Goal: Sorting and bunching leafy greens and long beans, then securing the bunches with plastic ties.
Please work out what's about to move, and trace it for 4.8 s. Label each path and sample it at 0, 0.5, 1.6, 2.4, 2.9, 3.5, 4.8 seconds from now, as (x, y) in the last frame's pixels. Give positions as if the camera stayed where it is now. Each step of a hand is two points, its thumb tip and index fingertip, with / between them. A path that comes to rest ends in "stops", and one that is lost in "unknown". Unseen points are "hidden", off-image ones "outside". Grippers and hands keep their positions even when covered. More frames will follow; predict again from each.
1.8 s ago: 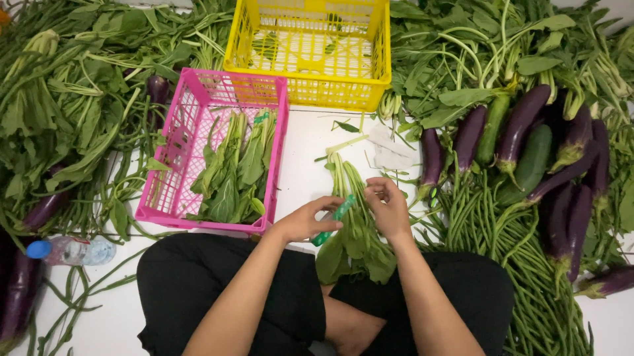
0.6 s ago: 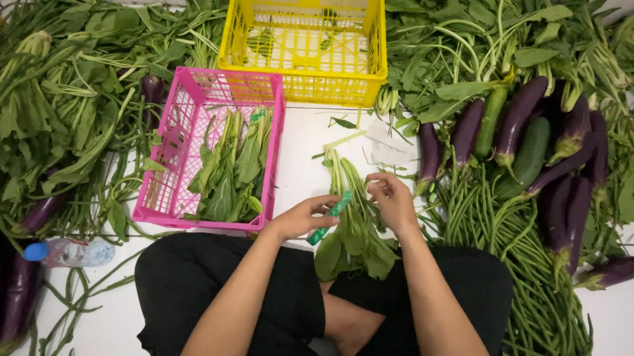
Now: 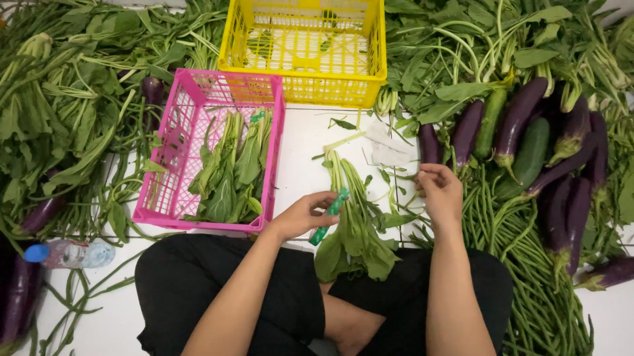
small black scissors: hidden hidden hidden hidden (415, 191) (372, 235) (363, 231)
right hand: (421, 175)/(421, 168) (348, 205)/(349, 199) (373, 187)/(379, 170) (438, 182)/(435, 189) (410, 186)/(418, 183) (363, 244)/(368, 230) (357, 241)/(365, 231)

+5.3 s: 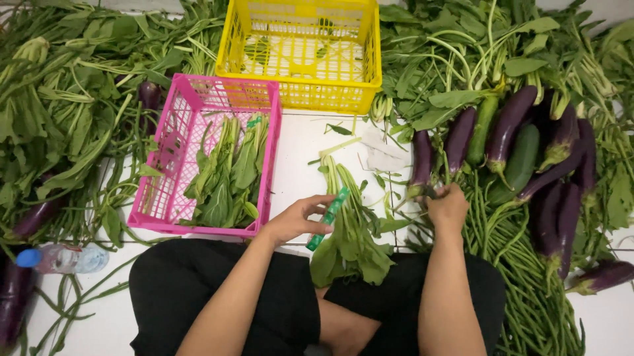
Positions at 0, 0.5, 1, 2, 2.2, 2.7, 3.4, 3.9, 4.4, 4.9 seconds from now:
green tape roll: (328, 219) (329, 218) (328, 225) (297, 224) stops
bunch of leafy greens: (349, 229) (349, 229) (349, 229) (349, 229) (344, 224) (345, 224) (335, 222) (328, 227) (332, 231) (332, 232)
strip of green tape: hidden hidden hidden (379, 148) (352, 150) (358, 153) (337, 160) (347, 153) (370, 156) (376, 148)
left hand: (331, 233)/(335, 199) (332, 233)/(337, 200) (334, 235)/(339, 205) (311, 197)/(310, 188) (312, 198)/(312, 190) (311, 194)/(312, 188) (300, 173)/(317, 167) (288, 170)/(311, 176) (307, 177)/(315, 173) (312, 182)/(317, 174)
right hand: (428, 199)/(436, 196) (400, 186)/(399, 185) (353, 199)/(352, 200) (349, 187)/(378, 155) (329, 191)/(355, 157) (340, 189)/(362, 160) (320, 202)/(345, 165) (333, 189)/(357, 158) (350, 188)/(370, 161) (363, 182)/(378, 153)

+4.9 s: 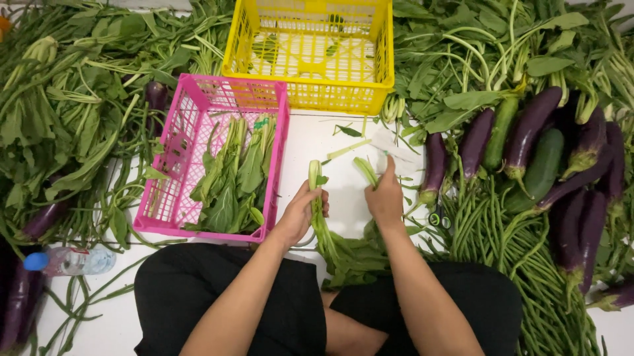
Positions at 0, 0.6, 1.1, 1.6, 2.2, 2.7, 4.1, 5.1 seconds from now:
strip of green tape: (387, 153) (360, 149) (388, 141) (349, 163) (336, 167) (347, 168) (354, 169) (347, 170)
left hand: (319, 188)/(325, 180) (329, 206)/(331, 180) (323, 191)/(329, 178) (320, 186)/(326, 177) (322, 188)/(324, 173) (327, 194)/(331, 176) (334, 202)/(337, 180) (330, 200)/(332, 172)
right hand: (372, 188)/(389, 159) (335, 185)/(374, 157) (363, 174)/(400, 147) (331, 189)/(360, 162) (321, 202)/(346, 167) (334, 190)/(354, 165) (338, 189)/(368, 165) (331, 193)/(358, 169)

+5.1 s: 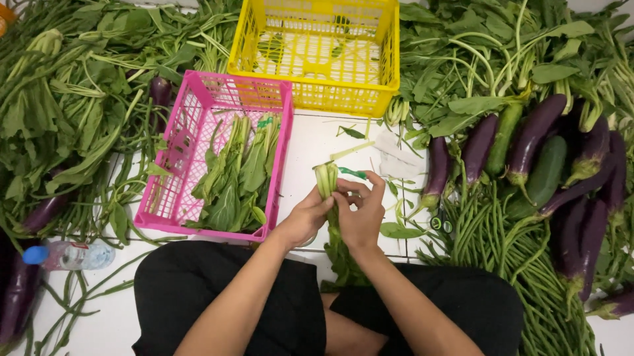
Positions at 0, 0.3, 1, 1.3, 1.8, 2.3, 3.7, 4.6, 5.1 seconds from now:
strip of green tape: (353, 173) (351, 171) (327, 187) (328, 186) (328, 187) (327, 188) (324, 182) (318, 181) (335, 192)
left hand: (334, 202)/(338, 174) (331, 199)/(336, 182) (336, 202)/(342, 189) (331, 202)/(339, 188) (311, 179)/(341, 192) (313, 181)/(339, 191) (314, 178)/(338, 173) (304, 172)/(331, 178) (321, 182)/(345, 199)
right hand: (336, 195)/(363, 172) (342, 189)/(365, 168) (339, 189)/(336, 187) (343, 188)/(339, 187) (340, 189)/(338, 187) (340, 187)/(340, 185) (343, 186)/(336, 200) (328, 235)/(338, 223) (337, 191)/(345, 181)

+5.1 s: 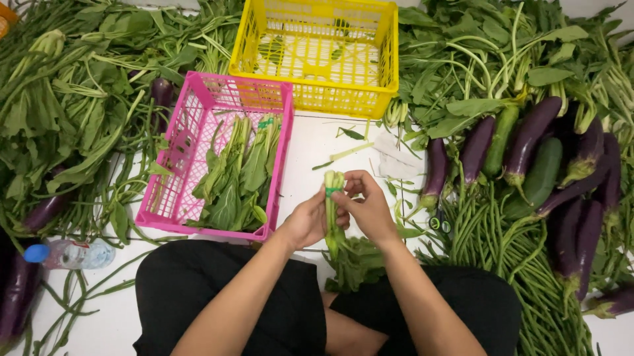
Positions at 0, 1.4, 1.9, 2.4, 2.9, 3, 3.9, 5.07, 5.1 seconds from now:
bunch of leafy greens: (340, 239) (341, 222) (341, 232) (223, 157) (226, 172) (222, 172) (217, 171) (223, 170) (223, 169)
strip of green tape: (334, 191) (322, 157) (327, 139) (250, 73) (248, 112) (245, 111) (243, 113) (252, 114) (251, 112)
left hand: (320, 181)/(343, 198) (294, 168)/(329, 171) (336, 203)/(342, 212) (325, 210)/(328, 211) (258, 232)/(266, 234) (261, 237)/(268, 239) (275, 249)/(279, 256) (355, 227)/(350, 234) (354, 226)/(350, 233)
right hand: (336, 190)/(344, 180) (326, 219)/(330, 213) (342, 197)/(337, 185) (232, 115)/(244, 115) (236, 153)/(250, 152) (233, 158)/(240, 160) (223, 155)/(230, 140) (237, 157)/(242, 164) (236, 156)/(241, 162)

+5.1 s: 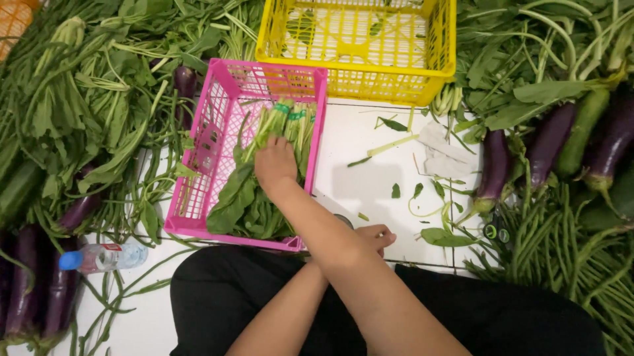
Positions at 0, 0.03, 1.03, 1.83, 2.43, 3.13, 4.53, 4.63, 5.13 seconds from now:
bunch of leafy greens: (253, 173) (253, 173) (263, 180) stops
long green bean: hidden hidden hidden hidden hidden hidden (489, 195) (486, 195) (459, 193)
left hand: (396, 238)/(389, 243) (395, 237)/(389, 241) (381, 222)/(388, 217) (384, 224)/(392, 220) (386, 228)/(395, 224) (404, 246)/(413, 244) (412, 248)/(418, 244) (415, 251)/(420, 244) (427, 265)/(428, 237)
right hand: (266, 157)/(272, 164) (265, 156)/(271, 162) (421, 248)/(418, 235) (427, 245)/(422, 232) (427, 242)/(424, 229) (563, 236)/(569, 249) (500, 238)/(504, 223) (481, 226)/(489, 216) (427, 229)/(432, 216)

